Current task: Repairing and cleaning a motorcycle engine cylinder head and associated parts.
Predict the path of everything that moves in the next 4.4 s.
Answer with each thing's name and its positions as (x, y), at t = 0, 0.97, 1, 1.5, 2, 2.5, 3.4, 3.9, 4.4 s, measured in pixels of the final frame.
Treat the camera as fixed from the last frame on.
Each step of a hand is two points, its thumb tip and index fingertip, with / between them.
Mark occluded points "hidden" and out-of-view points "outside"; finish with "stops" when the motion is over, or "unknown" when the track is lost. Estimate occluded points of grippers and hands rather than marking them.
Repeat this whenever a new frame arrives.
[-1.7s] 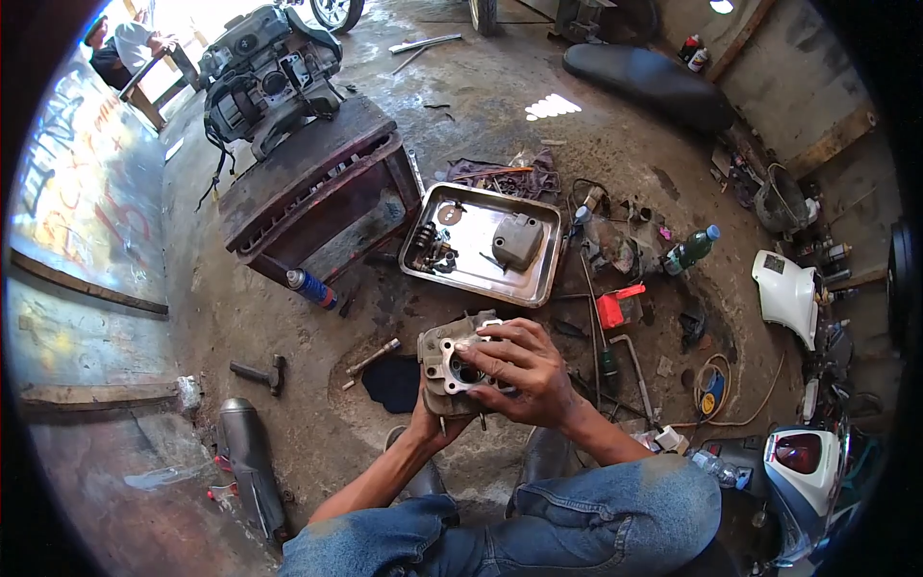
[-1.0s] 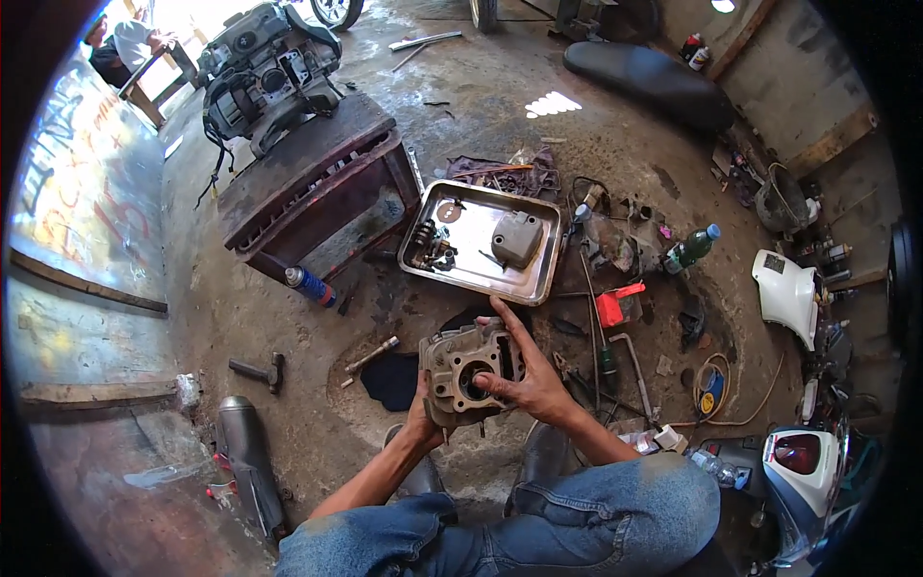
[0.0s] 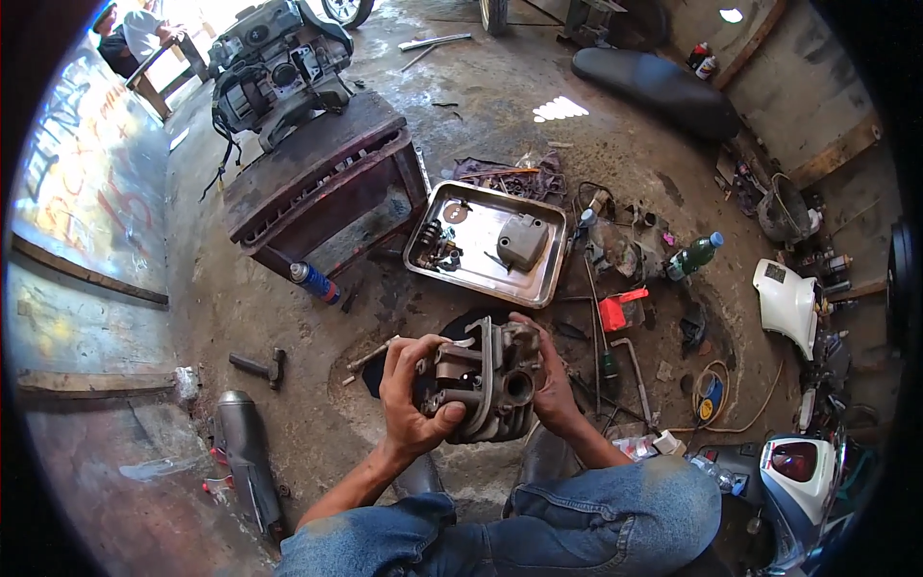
grey metal cylinder head: (483, 381) (488, 363) (492, 361) (469, 342) (459, 336) stops
left hand: (465, 409)/(440, 340) (482, 382)/(469, 339) (490, 385)/(472, 344) (487, 364)/(446, 336) (471, 356)/(433, 330) stops
right hand: (500, 390)/(517, 318) (503, 378)/(502, 369) (503, 376)/(501, 368) (483, 352)/(483, 353) (475, 354)/(477, 352) (473, 359)/(479, 357) (479, 359)/(481, 364) stops

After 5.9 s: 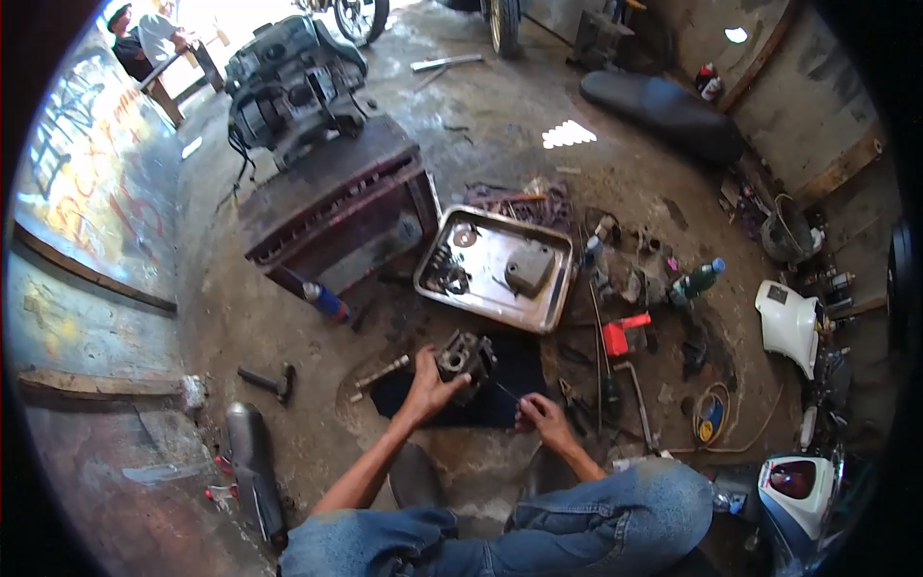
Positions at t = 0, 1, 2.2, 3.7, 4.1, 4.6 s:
grey metal cylinder head: (466, 362) (458, 369) (448, 373) stops
thin steel engine valve: (508, 394) (478, 387) hidden hidden hidden hidden
left hand: (467, 380)/(430, 346) (454, 387)/(431, 347) (442, 390)/(420, 354) stops
right hand: (519, 401)/(514, 406) (480, 391)/(478, 395) (457, 398)/(460, 396) (453, 393)/(458, 399) (455, 391)/(455, 404) (448, 388)/(452, 400)

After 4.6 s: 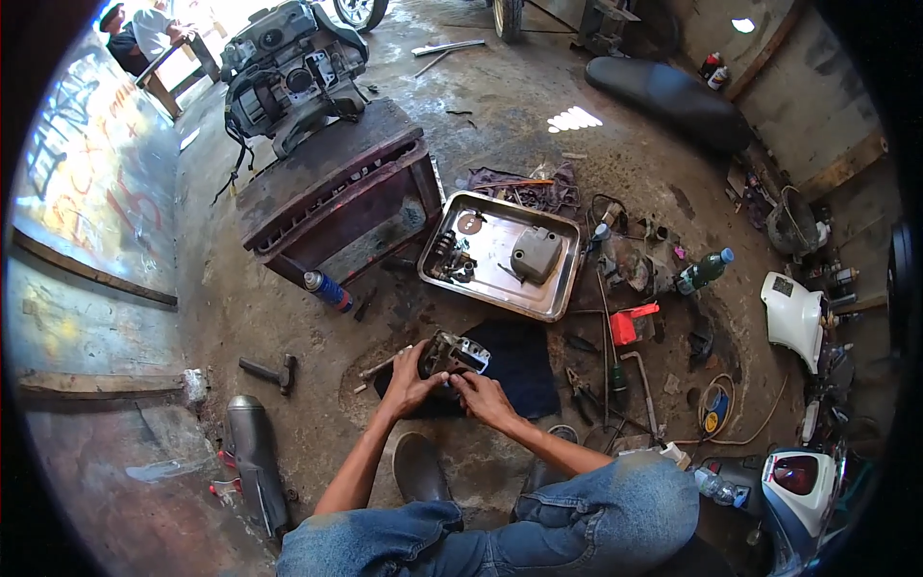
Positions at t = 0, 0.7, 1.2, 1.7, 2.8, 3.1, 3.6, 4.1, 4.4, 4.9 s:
right hand: (454, 377)/(458, 388) (483, 397)/(483, 404) (463, 381)/(468, 388) (465, 386)/(469, 392) (461, 389)/(468, 389) (460, 393)/(469, 390) (464, 382)/(471, 392) (521, 311)/(517, 308) (526, 288)/(518, 282) (524, 284)/(522, 282)

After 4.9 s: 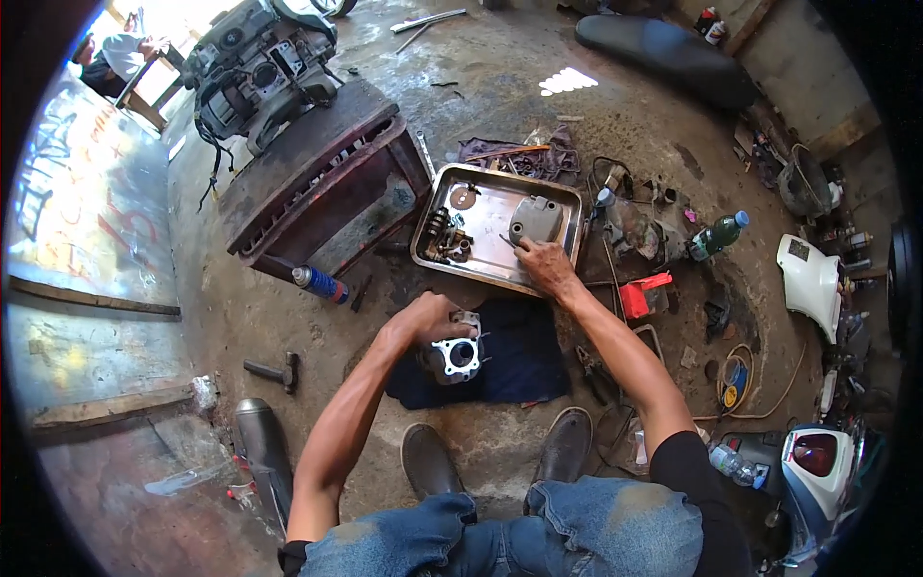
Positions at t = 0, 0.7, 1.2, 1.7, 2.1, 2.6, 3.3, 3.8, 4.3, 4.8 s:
grey metal cylinder head: (454, 351) (489, 349) (484, 352) (482, 355) (485, 360) (485, 344) (485, 351) stops
thin steel engine valve: (509, 241) (527, 336) (499, 361) (490, 354) hidden hidden hidden hidden hidden hidden
left hand: (474, 339)/(459, 323) (465, 335)/(458, 340) (455, 314)/(447, 316) (491, 317)/(472, 326) (493, 327)/(474, 330) (486, 325)/(467, 316) (490, 340)/(464, 314) stops
right hand: (528, 258)/(525, 256) (538, 350)/(538, 344) (502, 361)/(501, 355) (497, 358)/(495, 352) (495, 370)/(494, 362) (502, 378)/(496, 370) (497, 377)/(494, 379) (497, 373)/(490, 383) stops

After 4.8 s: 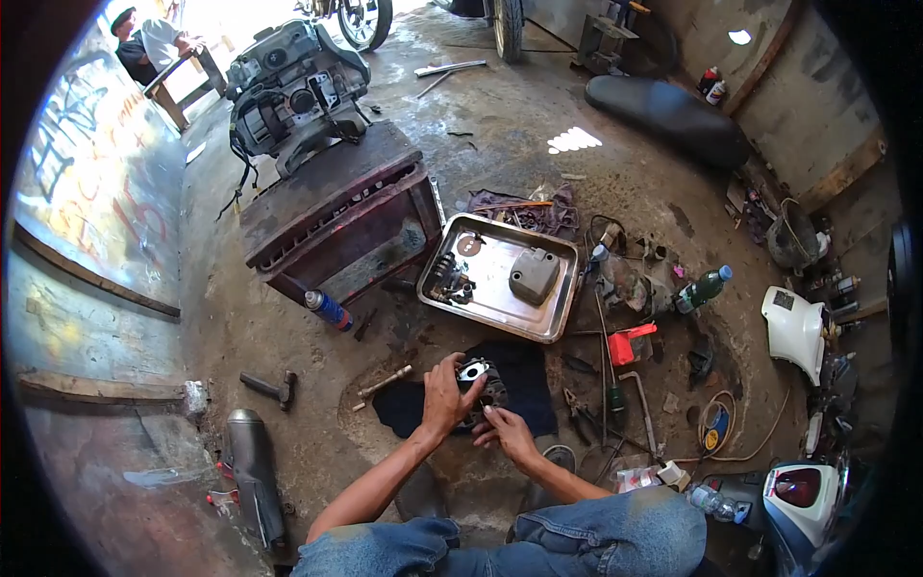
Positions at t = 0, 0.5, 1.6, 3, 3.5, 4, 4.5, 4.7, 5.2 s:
thin steel engine valve: hidden (481, 435) (478, 402) (481, 406) hidden hidden hidden hidden hidden
right hand: (487, 407)/(477, 417) (493, 442)/(488, 449) (479, 410)/(478, 415) (484, 412)/(480, 419) (490, 413)/(483, 421) (485, 402)/(478, 417) (479, 410)/(492, 361) (482, 405)/(493, 360) (484, 405)/(491, 351)

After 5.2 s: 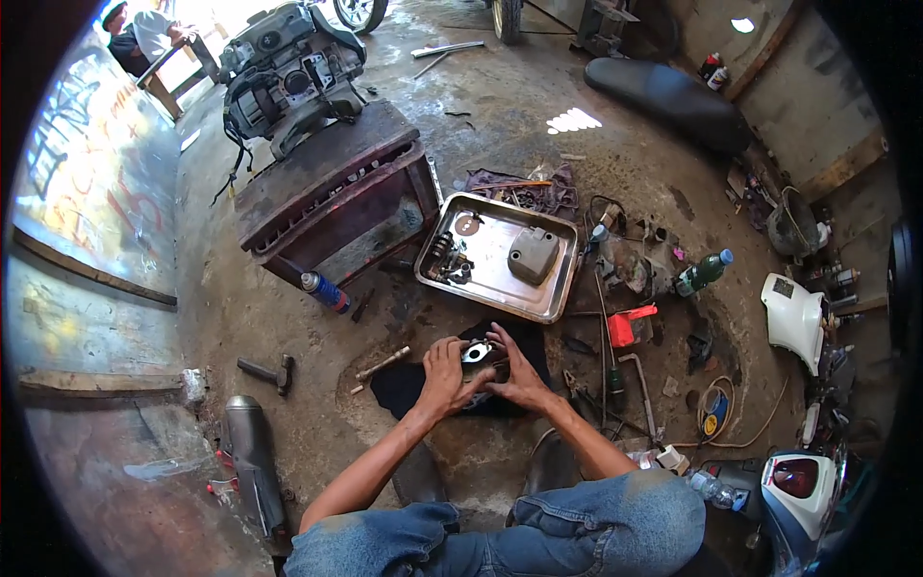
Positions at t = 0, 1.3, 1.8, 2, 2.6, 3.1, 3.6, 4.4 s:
grey metal cylinder head: (483, 366) (485, 377) (483, 370) (486, 376) (480, 382) (484, 391) (494, 391) (492, 387)
small dark metal rocker arm: hidden (457, 276) (457, 276) (457, 276) (457, 276) (461, 275) (517, 314) hidden
left hand: (487, 371)/(465, 342) (450, 351)/(480, 362) (466, 333)/(466, 349) (479, 339)/(475, 351) (496, 347)/(484, 351) (500, 363)/(492, 363) (509, 370)/(497, 367) (496, 354)/(484, 359)
right hand: (482, 386)/(489, 331) (485, 425)/(479, 402) (530, 357)/(534, 337) (521, 351)/(517, 337) (480, 296)/(476, 288) (469, 286)/(467, 278) (531, 311)/(512, 307) (491, 354)/(484, 362)

